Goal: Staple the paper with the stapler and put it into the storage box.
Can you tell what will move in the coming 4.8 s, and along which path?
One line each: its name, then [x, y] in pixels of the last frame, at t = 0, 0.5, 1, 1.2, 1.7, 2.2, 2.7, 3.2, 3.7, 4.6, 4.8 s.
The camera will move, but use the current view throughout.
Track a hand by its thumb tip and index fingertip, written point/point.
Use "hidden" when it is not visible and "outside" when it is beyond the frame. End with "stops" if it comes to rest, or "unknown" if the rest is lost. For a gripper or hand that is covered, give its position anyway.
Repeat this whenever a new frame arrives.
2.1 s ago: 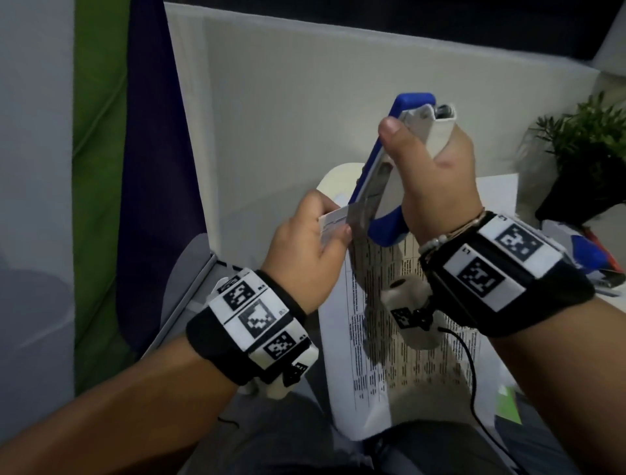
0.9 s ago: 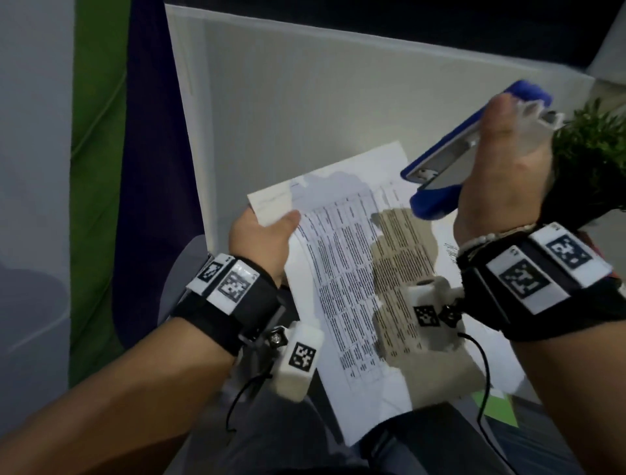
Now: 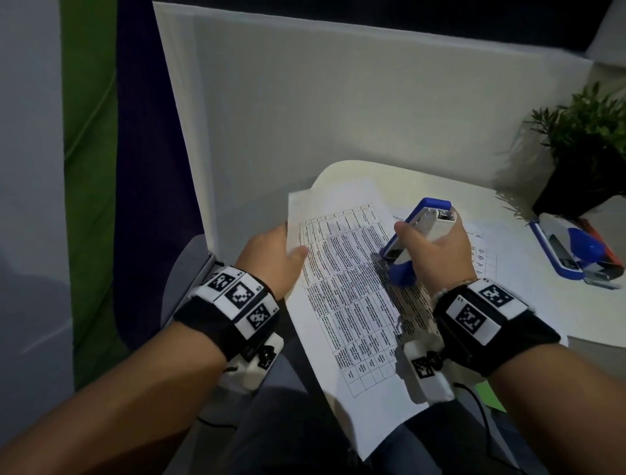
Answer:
blue and white stapler: [416, 238] [369, 225] [367, 226] [366, 225] [366, 226] [367, 226] [367, 227] [392, 216] [412, 236] [392, 150] [377, 162]
printed paper sheets: [357, 304] [203, 165] [170, 224] [182, 261] [189, 286] [206, 285] [232, 316] hidden hidden hidden hidden
printed paper sheets: [484, 260] [484, 260] [484, 260] [484, 260] [484, 260] [484, 260] [484, 260] [374, 258] [378, 253] [360, 322] [351, 330]
left hand: [306, 241]/[302, 233] [114, 123]/[110, 143] [115, 217]/[130, 204] [131, 246]/[149, 232] [162, 275]/[160, 280] [179, 290]/[180, 294] [233, 289]/[237, 296] [303, 242]/[300, 229] [298, 226]/[295, 210] [318, 222]/[326, 243] [314, 230]/[322, 230]
right hand: [398, 218]/[416, 210] [353, 198]/[371, 206] [349, 210]/[365, 210] [347, 209]/[365, 211] [349, 213]/[367, 211] [349, 212]/[369, 211] [348, 211]/[366, 213] [391, 190]/[402, 194] [422, 209]/[419, 216] [411, 69]/[394, 105] [393, 89]/[384, 131]

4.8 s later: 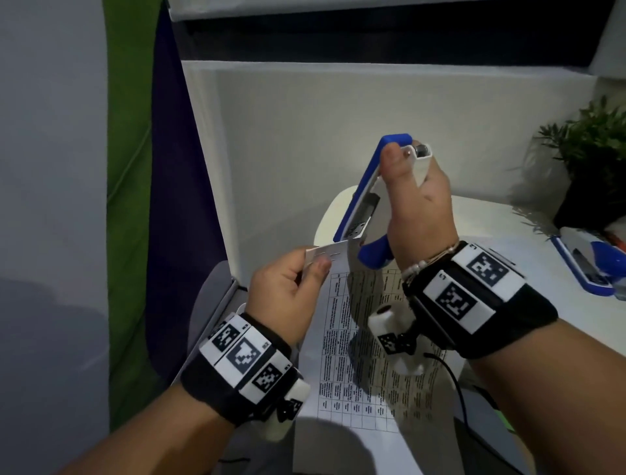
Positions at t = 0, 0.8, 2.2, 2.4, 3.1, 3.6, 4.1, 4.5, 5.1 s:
blue and white stapler: [377, 196] [366, 203] [415, 254] [414, 254] [359, 222] [350, 222] [375, 201] [422, 190] [408, 258]
printed paper sheets: [367, 353] [376, 358] [375, 317] [373, 317] [414, 376] [404, 379] [386, 352] [342, 288] [363, 335]
left hand: [326, 257]/[334, 256] [378, 272]/[353, 253] [349, 308]/[338, 253] [358, 315]/[344, 261] [338, 279]/[335, 274] [375, 291]/[353, 267] [333, 277]/[331, 255] [278, 245]/[269, 232] [324, 307]/[338, 292]
right hand: [384, 135]/[381, 168] [361, 149]/[367, 180] [405, 224]/[421, 234] [405, 223]/[420, 234] [341, 184]/[353, 196] [330, 177]/[341, 190] [369, 148]/[374, 168] [431, 132]/[432, 148] [397, 230]/[411, 233]

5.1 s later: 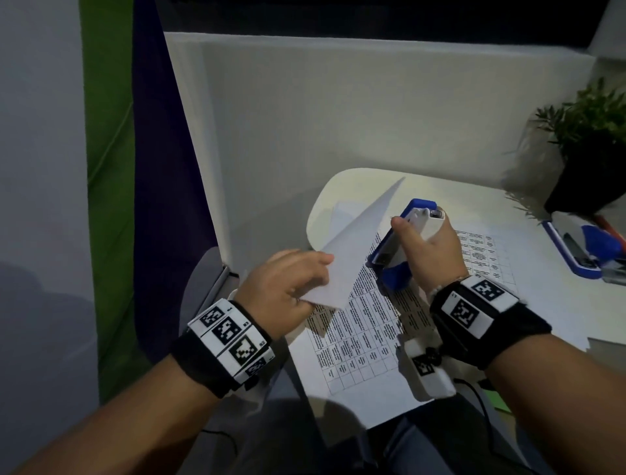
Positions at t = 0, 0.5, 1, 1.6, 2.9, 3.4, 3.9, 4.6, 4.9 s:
blue and white stapler: [403, 241] [402, 232] [390, 164] [383, 160] [453, 104] [423, 161] [386, 151] [407, 240] [402, 237]
printed paper sheets: [357, 318] [347, 299] [367, 313] [374, 317] [346, 271] [307, 237] [282, 201] [356, 228] [332, 200]
left hand: [317, 291]/[332, 276] [295, 241]/[294, 220] [317, 245]/[319, 225] [348, 251]/[322, 197] [280, 204]/[272, 181] [232, 201]/[213, 177] [198, 188]/[178, 167] [332, 285]/[340, 269] [307, 240]/[310, 224]
right hand: [392, 213]/[406, 216] [394, 188]/[398, 201] [381, 105]/[384, 123] [362, 93]/[372, 123] [476, 17]/[473, 50] [421, 113]/[432, 118] [360, 108]/[389, 110] [389, 227]/[400, 224] [382, 215]/[394, 215]

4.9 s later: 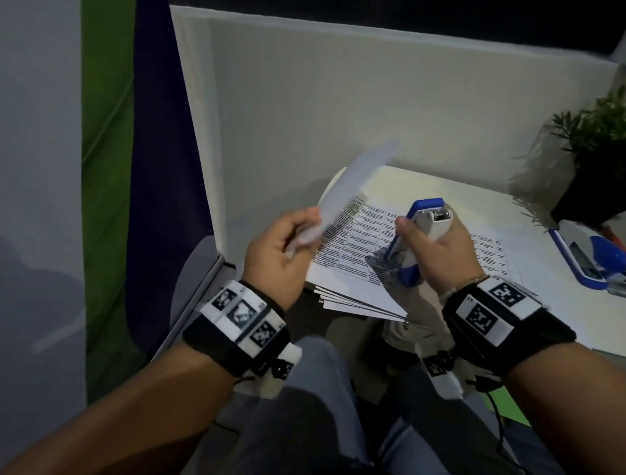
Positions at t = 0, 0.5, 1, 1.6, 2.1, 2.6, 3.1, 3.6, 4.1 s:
blue and white stapler: [416, 238] [407, 86] [370, 140] [360, 148] [358, 153] [467, 141] [420, 237] [425, 253] [428, 256]
printed paper sheets: [347, 196] [370, 283] [361, 285] [347, 295] [336, 285] [328, 260] [342, 326] [342, 329] [345, 330]
left hand: [318, 236]/[323, 219] [307, 190]/[305, 177] [326, 202]/[326, 187] [372, 229]/[341, 182] [328, 225]/[324, 189] [271, 183]/[264, 169] [317, 268]/[334, 250] [319, 277]/[342, 270] [330, 283]/[330, 279]
right hand: [396, 214]/[409, 215] [381, 16]/[373, 53] [347, 75]/[358, 108] [337, 83]/[348, 109] [333, 97]/[351, 119] [470, 61]/[469, 98] [410, 205]/[415, 216] [412, 234]/[420, 237] [412, 238]/[419, 239]

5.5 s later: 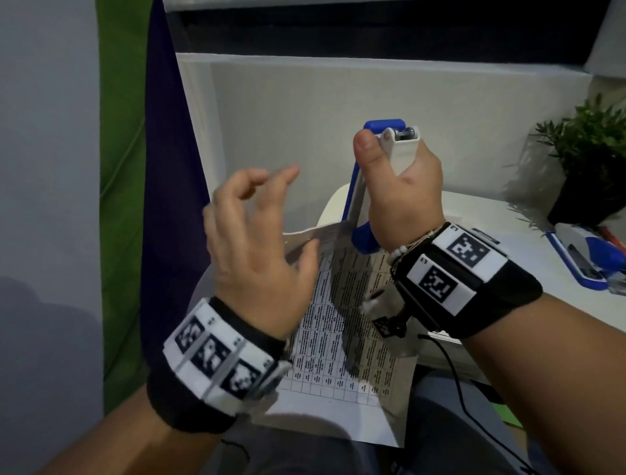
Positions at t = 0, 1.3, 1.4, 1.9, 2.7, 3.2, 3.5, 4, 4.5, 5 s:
blue and white stapler: [377, 181] [371, 192] [374, 196] [417, 210] [426, 264] [405, 244] [398, 250] stops
printed paper sheets: [342, 333] [352, 332] [349, 332] [339, 304] [355, 331] [250, 220] [178, 224] [207, 280] [213, 335] [242, 346]
left hand: [315, 236]/[293, 169] [334, 253]/[324, 232] [332, 246]/[322, 239] [305, 222]/[317, 210] [317, 302]/[348, 281] [159, 155]/[164, 134] [90, 190]/[80, 175] [163, 274]/[166, 255] [179, 320]/[187, 307] [238, 334]/[227, 316]
right hand: [359, 126]/[364, 145] [361, 143]/[369, 159] [374, 145]/[378, 162] [423, 165]/[426, 179] [421, 231]/[428, 239] [409, 203]/[415, 213] [396, 226]/[409, 229] [399, 227]/[414, 232] stops

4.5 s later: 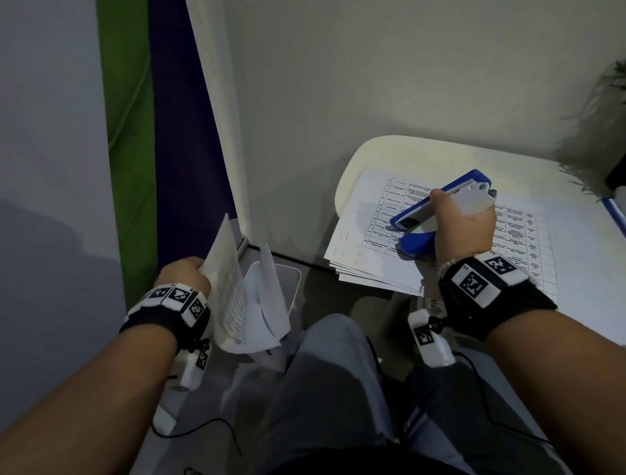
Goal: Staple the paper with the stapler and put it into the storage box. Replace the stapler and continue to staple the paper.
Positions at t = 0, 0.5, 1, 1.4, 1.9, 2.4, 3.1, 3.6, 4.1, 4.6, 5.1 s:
blue and white stapler: [438, 212] [443, 210] [451, 210] [456, 210] [507, 208] outside outside stops
blue and white stapler: [616, 215] [616, 215] [616, 215] [616, 215] [616, 215] [616, 215] outside outside [584, 210] [514, 232] [501, 237]
printed paper sheets: [230, 294] [259, 305] hidden hidden hidden hidden hidden hidden hidden hidden hidden
left hand: [196, 278]/[203, 266] [255, 294]/[244, 276] [341, 246]/[332, 238] [351, 246]/[344, 231] [347, 233]/[343, 221] [332, 215]/[327, 217] [363, 203]/[344, 183] [536, 313]/[544, 260] [612, 255]/[589, 179] [534, 223]/[539, 212] [530, 226]/[532, 218]
right hand: [433, 186]/[454, 196] [435, 185]/[456, 193] [437, 186]/[452, 193] [433, 186]/[447, 194] [475, 180]/[483, 193] [600, 218]/[603, 233] outside outside outside [562, 242]/[576, 212] [547, 267]/[531, 239]

